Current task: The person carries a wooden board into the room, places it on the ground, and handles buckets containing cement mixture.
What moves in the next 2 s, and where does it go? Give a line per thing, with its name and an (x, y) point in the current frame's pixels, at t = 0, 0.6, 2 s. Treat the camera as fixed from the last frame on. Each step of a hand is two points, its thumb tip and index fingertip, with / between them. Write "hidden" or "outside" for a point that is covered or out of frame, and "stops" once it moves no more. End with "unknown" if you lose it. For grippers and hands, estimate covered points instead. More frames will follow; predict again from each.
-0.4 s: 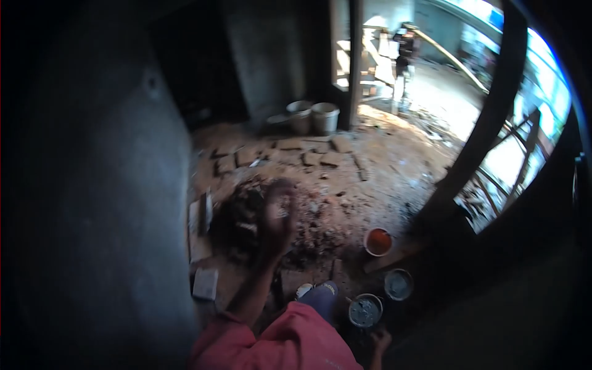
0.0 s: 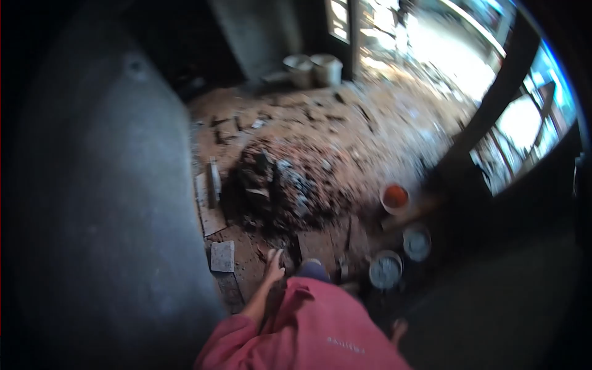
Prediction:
left hand: (283, 264)/(280, 250) (251, 273)/(253, 267) (244, 293)/(242, 291)
right hand: (393, 317)/(397, 315) (355, 314)/(358, 313) (318, 337)/(322, 335)

